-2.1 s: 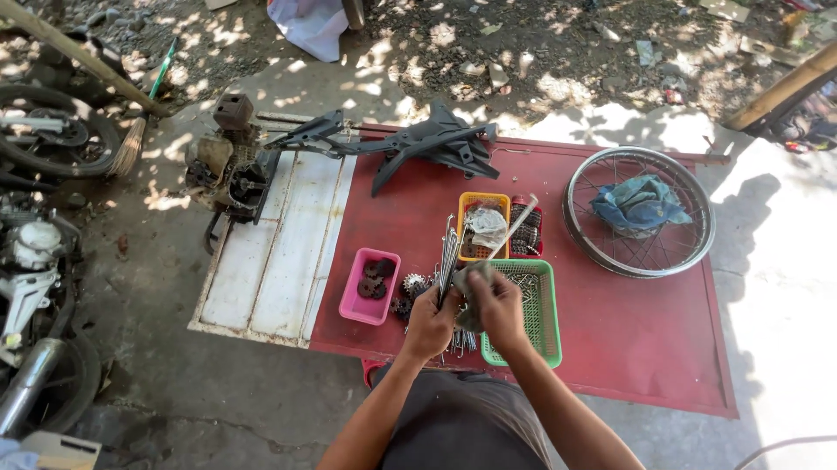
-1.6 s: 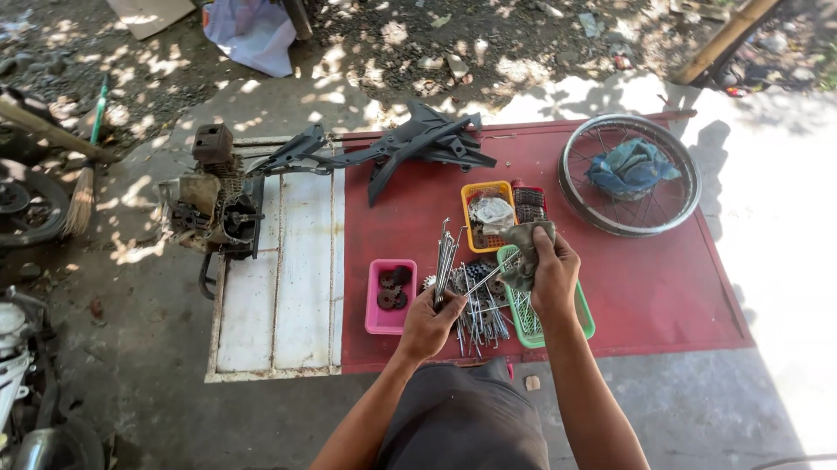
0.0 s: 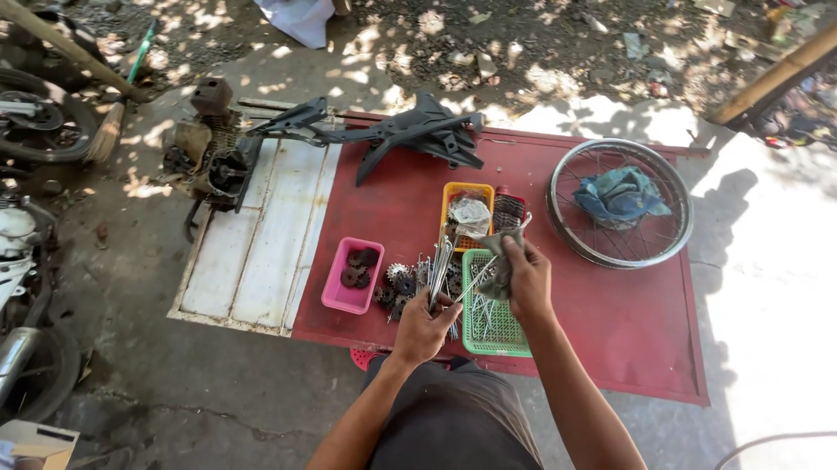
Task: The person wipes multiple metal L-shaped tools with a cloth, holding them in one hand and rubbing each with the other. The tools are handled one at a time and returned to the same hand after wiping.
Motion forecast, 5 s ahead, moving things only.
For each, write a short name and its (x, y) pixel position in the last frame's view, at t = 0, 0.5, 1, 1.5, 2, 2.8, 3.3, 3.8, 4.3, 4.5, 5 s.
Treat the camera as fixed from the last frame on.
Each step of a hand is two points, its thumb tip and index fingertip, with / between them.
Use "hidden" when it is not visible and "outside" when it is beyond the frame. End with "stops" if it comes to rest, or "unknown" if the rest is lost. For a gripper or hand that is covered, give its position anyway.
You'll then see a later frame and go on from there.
dirty gray-green cloth: (501, 261) (443, 282) (437, 263) (438, 283) (424, 298) (463, 305) (482, 264) (414, 284) (442, 276) (442, 286) (501, 270)
bundle of metal spokes: (439, 269) (426, 258) (393, 250) (403, 265) (411, 262) (447, 278) (414, 260) (407, 261) (414, 247) (424, 247) (445, 275)
single L-shaped metal spoke: (493, 260) (465, 237) (439, 262) (447, 278) (460, 249) (479, 254) (467, 268) (451, 257) (472, 251) (477, 238) (498, 264)
left hand: (460, 309)/(453, 308) (441, 283)/(446, 297) (399, 290)/(393, 297) (405, 306)/(398, 310) (417, 283)/(418, 303) (463, 307)/(463, 324) (427, 301)/(421, 306) (407, 295)/(399, 305) (420, 285)/(415, 293) (446, 286)/(442, 286) (470, 315)/(463, 316)
right hand: (508, 237)/(505, 249) (438, 270)/(436, 284) (451, 243)/(440, 254) (457, 259)/(447, 269) (427, 276)/(423, 288) (457, 293)/(457, 304) (500, 243)/(493, 254) (416, 261)/(408, 272) (457, 251)/(450, 260) (445, 266)/(442, 276) (505, 245)/(500, 254)

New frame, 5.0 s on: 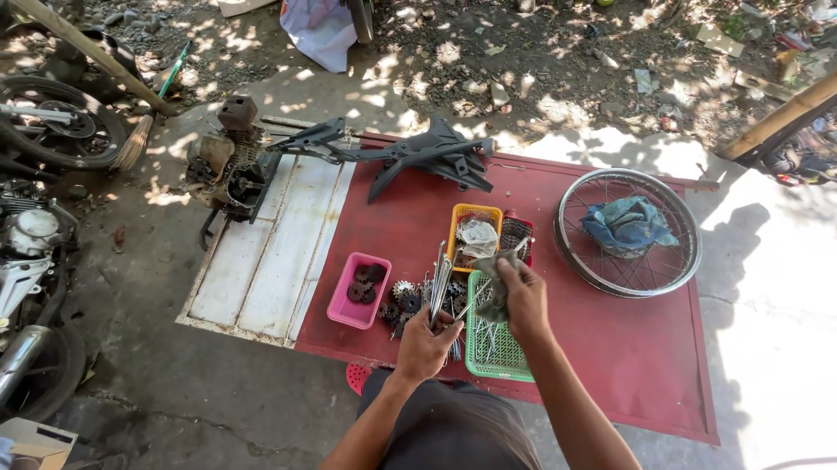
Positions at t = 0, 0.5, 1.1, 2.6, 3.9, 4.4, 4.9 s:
dirty gray-green cloth: (493, 283) (453, 289) (401, 296) (513, 268) (425, 301) (524, 276) (499, 310)
bundle of metal spokes: (439, 286) (429, 276) (394, 253) (440, 283) (419, 262) (450, 281) (460, 290)
single L-shaped metal spoke: (492, 278) (473, 260) (447, 263) (495, 278) (470, 261) (510, 283) (518, 277)
left hand: (462, 327)/(455, 327) (429, 300)/(433, 320) (403, 293)/(399, 300) (453, 320)/(455, 326) (424, 298)/(419, 308) (466, 319)/(463, 327) (483, 327)/(484, 336)
right hand: (498, 259)/(494, 268) (453, 263)/(451, 272) (408, 274)/(402, 288) (525, 244)/(521, 255) (432, 282)/(427, 295) (538, 255)/(533, 266) (493, 293)/(494, 309)

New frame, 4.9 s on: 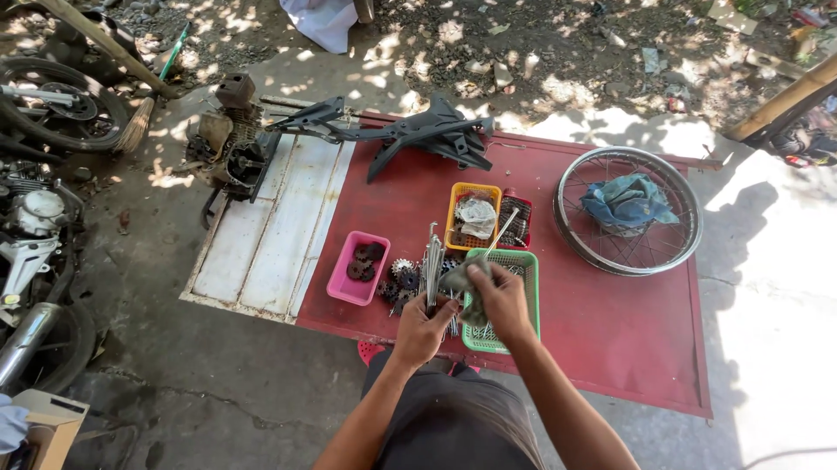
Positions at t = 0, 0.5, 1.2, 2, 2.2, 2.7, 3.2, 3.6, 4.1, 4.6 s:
dirty gray-green cloth: (467, 286) (467, 267) (440, 279) (508, 262) (480, 286) (473, 267) (409, 285) (438, 271) (430, 273) (511, 258)
bundle of metal spokes: (433, 269) (416, 255) (404, 272) (440, 272) (450, 278) (426, 266) (405, 247) (399, 250) (423, 243) (447, 270)
single L-shaped metal spoke: (487, 255) (472, 256) (442, 279) (493, 271) (493, 259) (482, 256) (451, 242) (452, 266) (467, 235) (505, 263)
left hand: (454, 304)/(455, 313) (431, 293)/(429, 301) (396, 302)/(386, 315) (450, 309)/(445, 317) (457, 305)/(458, 322) (450, 305)/(442, 306) (408, 275)/(404, 290) (409, 299)/(401, 295) (425, 271)/(426, 286) (472, 311)/(463, 311)
right hand: (461, 269)/(462, 285) (474, 242)/(471, 256) (457, 260)/(444, 276) (523, 243)/(517, 250) (484, 261)/(482, 274) (477, 244)/(474, 258) (414, 266)/(407, 275) (451, 249)/(443, 258) (433, 261)/(427, 273) (521, 234)/(514, 247)

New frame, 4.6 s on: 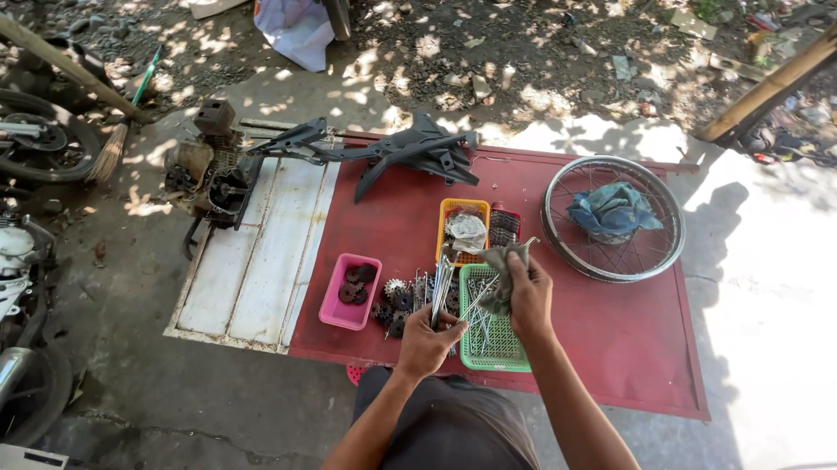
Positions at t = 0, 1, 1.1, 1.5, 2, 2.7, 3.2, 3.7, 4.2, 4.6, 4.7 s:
dirty gray-green cloth: (502, 274) (419, 293) (398, 304) (420, 301) (477, 283) (480, 296) (472, 274) (468, 311) (455, 303) (465, 295) (461, 297)
bundle of metal spokes: (439, 289) (389, 266) (386, 261) (395, 285) (406, 261) (436, 281) (421, 282) (411, 269) (438, 287) (429, 298) (428, 300)
single L-shaped metal spoke: (497, 278) (447, 273) (445, 273) (447, 284) (470, 277) (501, 259) (475, 266) (492, 280) hidden hidden hidden
left hand: (468, 328)/(458, 328) (401, 309)/(395, 311) (404, 313)/(400, 307) (400, 321)/(393, 329) (419, 300)/(416, 305) (473, 309)/(470, 320) (433, 313)/(439, 326) (400, 293)/(412, 305) (440, 312)/(437, 321) (437, 321)/(443, 333) (437, 320)/(442, 326)
right hand: (511, 249)/(504, 262) (429, 275)/(424, 287) (402, 286)/(399, 298) (427, 279)/(421, 292) (499, 265)/(485, 275) (477, 280)/(473, 299) (486, 259)/(481, 271) (466, 306)/(470, 320) (444, 290)/(448, 297) (462, 271)/(463, 287) (458, 273)/(459, 289)

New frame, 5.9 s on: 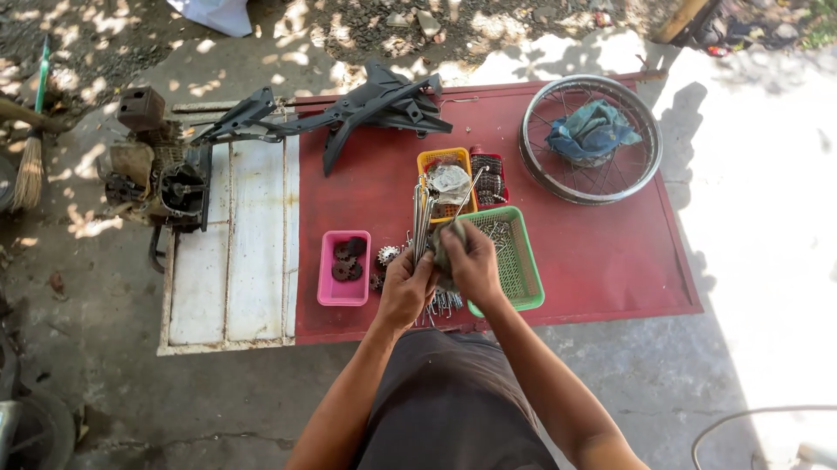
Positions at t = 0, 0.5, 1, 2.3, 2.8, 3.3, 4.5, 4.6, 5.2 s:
dirty gray-green cloth: (447, 248) (508, 208) (439, 249) (507, 240) (507, 230) (449, 261) (511, 242) (517, 251) (524, 246)
bundle of metal spokes: (420, 225) (427, 241) (411, 222) (459, 240) (456, 242) (423, 236) (483, 246) (491, 247) (485, 259)
single L-shaped metal spoke: (458, 213) (482, 221) (452, 209) (504, 221) (495, 228) (470, 230) (512, 224) (516, 222) (517, 235)
left hand: (427, 254)/(430, 267) (457, 269)/(453, 273) (420, 247)/(429, 262) (484, 262)/(485, 272) (465, 268)/(472, 275) (443, 277)/(436, 269) (497, 275)/(504, 275) (507, 276)/(511, 279) (500, 286)/(506, 289)
right hand: (443, 229)/(440, 241) (501, 181)/(505, 199) (426, 242)/(431, 256) (503, 217)/(508, 233) (499, 207)/(499, 223) (447, 249)/(444, 261) (508, 229)/(516, 245) (511, 236)/(521, 251) (517, 232)/(522, 246)

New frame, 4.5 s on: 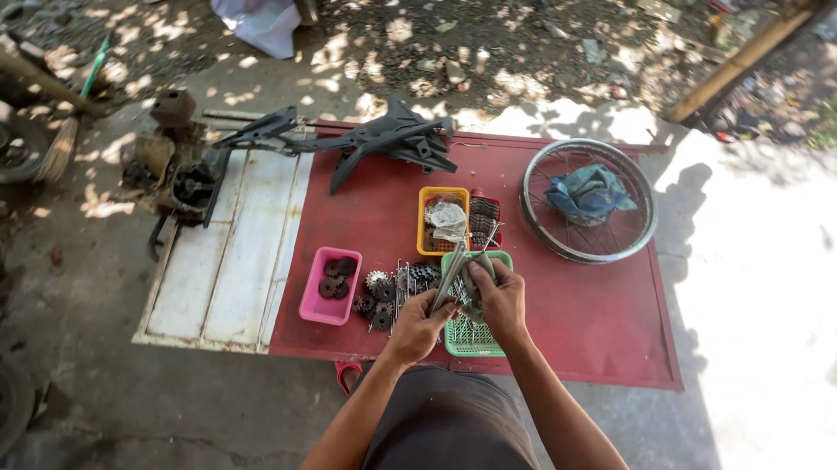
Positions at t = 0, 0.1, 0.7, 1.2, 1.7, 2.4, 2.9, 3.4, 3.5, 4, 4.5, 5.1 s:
dirty gray-green cloth: (471, 278) (476, 287) (483, 284) (424, 310) (417, 311) (485, 285) (490, 292) (413, 296) (414, 294) (481, 300) (490, 293) (414, 302)
bundle of metal spokes: (447, 278) (454, 280) (448, 291) (406, 273) (399, 285) (433, 280) (438, 297) (388, 259) (390, 263) (404, 266) (424, 272) (396, 265)
single L-shaped metal spoke: (476, 261) (480, 260) (480, 273) (447, 283) (432, 291) (477, 278) (483, 282) (437, 263) (432, 267) (477, 293) hidden hidden
left hand: (456, 308)/(462, 310) (465, 311)/(467, 314) (457, 320)/(463, 324) (422, 322)/(416, 315) (395, 317)/(396, 322) (456, 320)/(450, 319) (460, 327)/(459, 327) (414, 301)/(407, 297) (409, 303)/(407, 297) (399, 292)/(409, 298) (423, 302)/(442, 298) (406, 297)/(417, 296)
right hand: (471, 265)/(475, 282) (473, 272)/(479, 288) (478, 269)/(481, 284) (418, 296)/(420, 312) (420, 292)/(415, 305) (483, 261)/(482, 274) (482, 275)/(486, 286) (405, 285)/(406, 295) (409, 279)/(411, 289) (468, 287)/(467, 299) (510, 270)/(492, 267) (398, 311)/(403, 278)

